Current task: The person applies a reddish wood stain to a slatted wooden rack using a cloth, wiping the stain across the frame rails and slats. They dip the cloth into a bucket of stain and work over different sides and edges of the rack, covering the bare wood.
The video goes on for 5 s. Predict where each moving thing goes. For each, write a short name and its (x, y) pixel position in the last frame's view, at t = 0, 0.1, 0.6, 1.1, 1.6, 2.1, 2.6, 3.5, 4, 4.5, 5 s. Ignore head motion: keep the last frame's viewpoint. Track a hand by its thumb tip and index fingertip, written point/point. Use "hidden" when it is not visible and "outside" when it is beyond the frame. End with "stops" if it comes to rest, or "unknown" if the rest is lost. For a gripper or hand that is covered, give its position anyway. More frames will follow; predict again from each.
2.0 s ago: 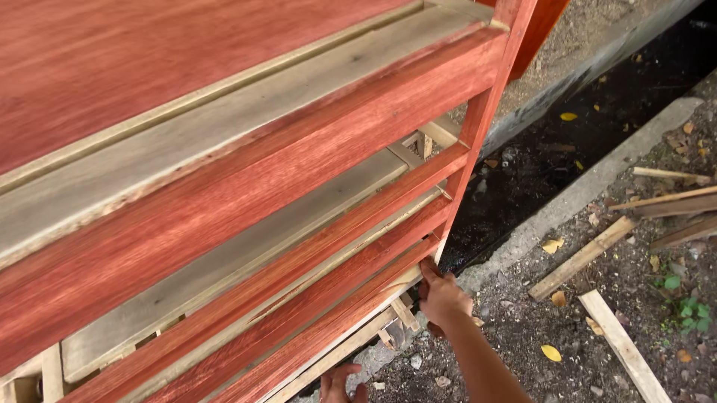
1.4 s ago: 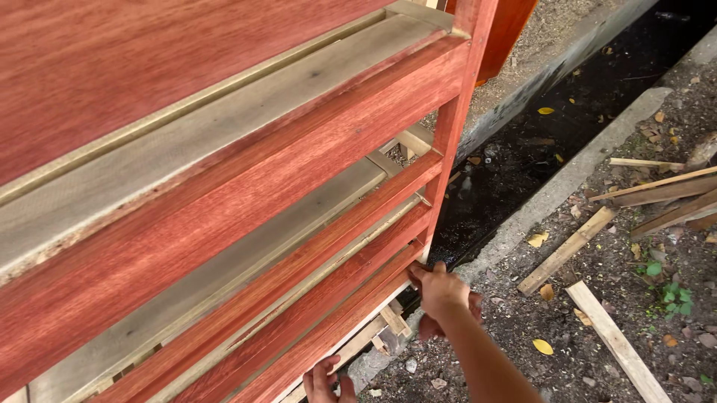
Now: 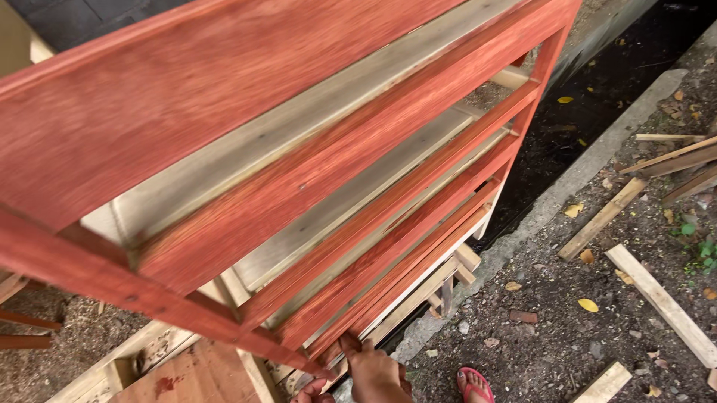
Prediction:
reddish-brown staining cloth: (364, 365) (348, 378) (379, 365) (359, 354) (333, 392) (374, 391) (418, 358) (440, 351) (448, 344) (458, 339) (423, 394)
left hand: (298, 369)/(328, 362) (297, 379)/(317, 369) outside/(318, 389) outside outside/(300, 391) outside/(349, 390) (369, 354)/(371, 330) (399, 318)/(427, 314) (414, 317)/(442, 304) (430, 336)/(427, 323) (359, 402)/(341, 354)
right hand: (366, 387)/(349, 352) (348, 400)/(337, 364) (370, 381)/(380, 336) (362, 341)/(386, 323) outside/(335, 369) (372, 375)/(382, 359) (420, 343)/(424, 315) (449, 325)/(450, 297) (451, 317)/(455, 289) (465, 307)/(467, 287) (436, 364)/(438, 347)

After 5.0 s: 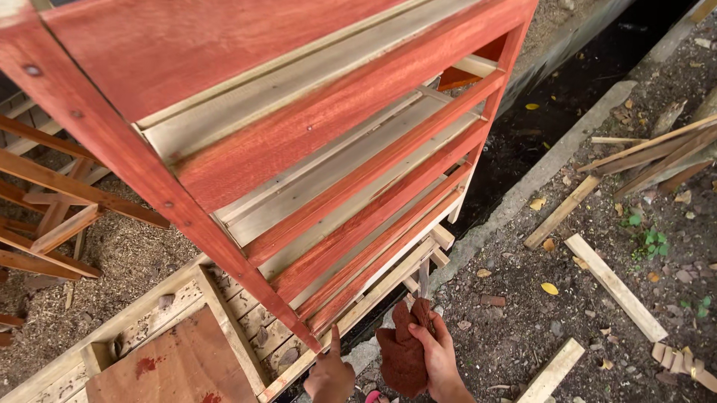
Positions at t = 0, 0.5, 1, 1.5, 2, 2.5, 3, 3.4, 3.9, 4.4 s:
reddish-brown staining cloth: (403, 353) (412, 370) (420, 362) (409, 359) (392, 358) (401, 350) (378, 315) (382, 300) (408, 306) (396, 334)
left hand: (344, 366)/(327, 323) (339, 362)/(330, 314) (349, 343)/(348, 296) (329, 363)/(330, 313) (334, 377)/(316, 329) (355, 354)/(337, 320) (351, 289)/(375, 293) (362, 280)/(363, 286) (393, 287)/(394, 290) (378, 317)/(354, 305)
right hand: (415, 325)/(416, 311) (420, 348)/(423, 334) (426, 341)/(429, 327) (410, 337)/(414, 323) (393, 334)/(396, 320) (400, 330)/(405, 315) (390, 278)/(389, 273) (408, 273)/(408, 263) (439, 280)/(418, 290) (388, 313)/(394, 304)

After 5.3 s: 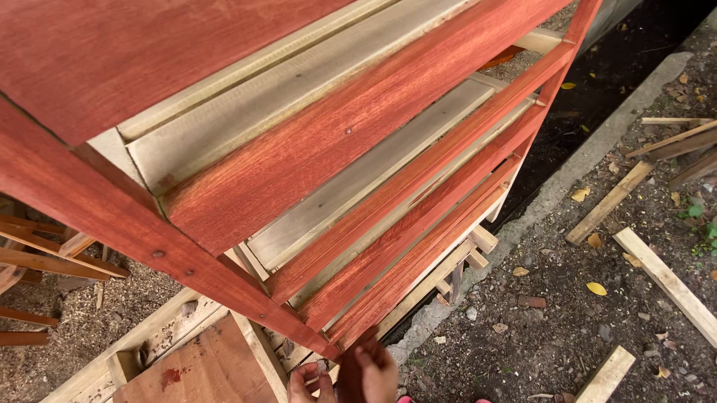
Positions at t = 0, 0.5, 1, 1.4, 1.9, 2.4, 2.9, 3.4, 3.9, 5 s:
reddish-brown staining cloth: (355, 366) (402, 321) (346, 367) (362, 379) (337, 388) (387, 330) (411, 309) (366, 359) (450, 270) (434, 281)
left hand: (323, 368)/(313, 363) (326, 363)/(318, 356) (311, 370)/(311, 355) (306, 370)/(310, 358) (310, 375)/(313, 361) (319, 379)/(315, 362) (320, 378)/(315, 361) (317, 369)/(313, 359) (346, 351)/(342, 342) (396, 332)/(394, 327)
right hand: (356, 339)/(362, 327) (414, 296)/(421, 292) (349, 348)/(363, 339) (364, 355)/(374, 342) (326, 396)/(329, 376) (396, 319)/(396, 319) (419, 294)/(430, 283) (367, 335)/(378, 321) (458, 255)/(466, 251) (430, 267)/(445, 255)

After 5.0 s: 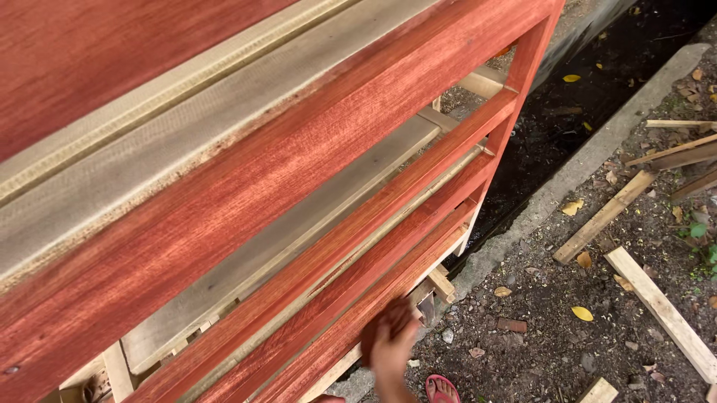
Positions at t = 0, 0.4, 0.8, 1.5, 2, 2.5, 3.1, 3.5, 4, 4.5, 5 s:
reddish-brown staining cloth: (382, 332) (385, 345) (409, 308) (404, 316) (415, 291) (428, 286) outside outside (310, 399) (356, 350) (348, 341)
left hand: (346, 380)/(344, 374) (347, 376)/(347, 373) (356, 366)/(357, 367) (369, 354)/(371, 341) (370, 347)/(367, 327) (368, 373)/(366, 355) outside outside outside outside outside/(311, 394)
right hand: (379, 316)/(397, 302) (370, 350)/(386, 316) (406, 319)/(402, 279) (412, 323)/(412, 305) (419, 297)/(446, 282) (434, 280)/(458, 268) outside/(303, 384) outside/(305, 387) (307, 388)/(310, 373) (355, 329)/(358, 316) (335, 336)/(367, 299)

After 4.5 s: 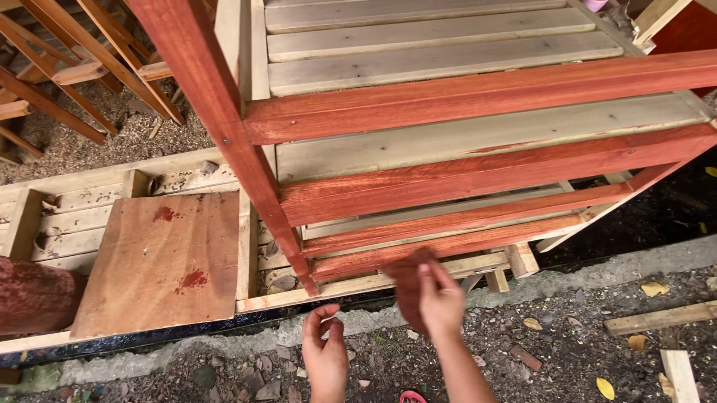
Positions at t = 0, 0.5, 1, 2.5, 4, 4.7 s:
reddish-brown staining cloth: (410, 287) (409, 274) (527, 262) (552, 259) (495, 298) (502, 282)
left hand: (337, 322)/(335, 308) (362, 313)/(362, 295) (407, 309)/(409, 287) (443, 285)/(457, 260) (438, 282)/(459, 260) (443, 285)/(459, 257)
right hand: (422, 267)/(426, 260) (403, 261)/(445, 249) (542, 244)/(572, 239) (590, 256)/(568, 251) (524, 286)/(507, 284) (528, 270)/(510, 266)

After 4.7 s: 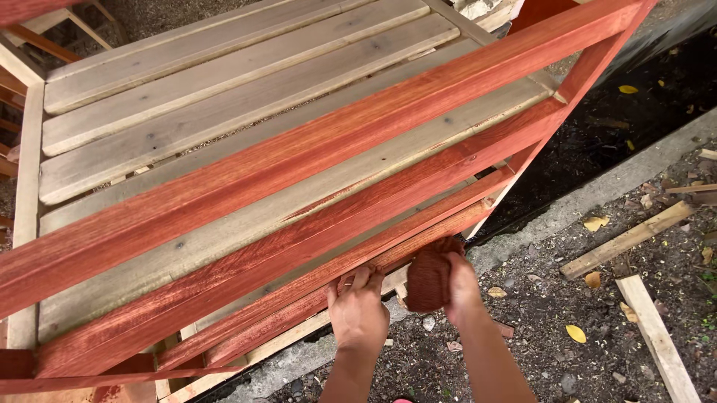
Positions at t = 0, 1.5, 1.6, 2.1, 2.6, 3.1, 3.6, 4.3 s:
reddish-brown staining cloth: (430, 276) (296, 323) (262, 340) (267, 366) (367, 291) (519, 215) (502, 217) (474, 252)
left hand: (367, 305)/(377, 269) outside/(198, 393) outside outside/(211, 382) (338, 339)/(316, 306) (401, 294)/(390, 261) (445, 271)/(429, 225) (441, 275)/(430, 236)
right hand: (449, 259)/(436, 256) (307, 312)/(337, 292) (272, 325)/(306, 305) (264, 356)/(288, 344) (386, 279)/(408, 266) (539, 207)/(512, 198) (490, 221)/(525, 202) (467, 245)/(488, 241)

